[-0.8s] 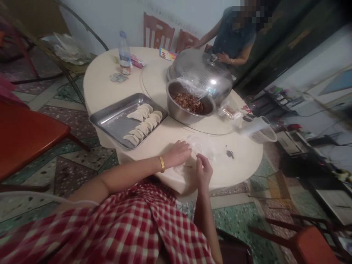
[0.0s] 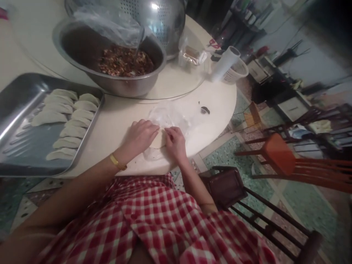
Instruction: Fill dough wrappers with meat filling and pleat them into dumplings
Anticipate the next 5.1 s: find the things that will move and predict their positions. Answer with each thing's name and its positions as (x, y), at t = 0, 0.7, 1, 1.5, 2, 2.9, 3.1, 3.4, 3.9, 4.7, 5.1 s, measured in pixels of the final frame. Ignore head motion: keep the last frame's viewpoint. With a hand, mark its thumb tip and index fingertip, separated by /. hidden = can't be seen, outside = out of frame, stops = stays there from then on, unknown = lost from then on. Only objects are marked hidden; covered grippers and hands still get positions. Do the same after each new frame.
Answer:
left hand: (157, 132)/(157, 131) (158, 133)/(157, 135) (157, 133)/(161, 131) (157, 132)/(159, 130) (157, 133)/(159, 129) (157, 132)/(157, 131) (157, 133)/(157, 134) (157, 132)/(157, 133) (158, 137)/(153, 146) (159, 136)/(157, 142) (160, 136)/(155, 143)
right hand: (168, 134)/(163, 131) (166, 134)/(161, 132) (165, 134)/(161, 131) (167, 134)/(162, 132) (165, 133)/(160, 131) (166, 134)/(161, 133) (166, 135)/(162, 132) (163, 133)/(160, 133) (164, 134)/(162, 137) (162, 136)/(159, 137) (162, 135)/(159, 136)

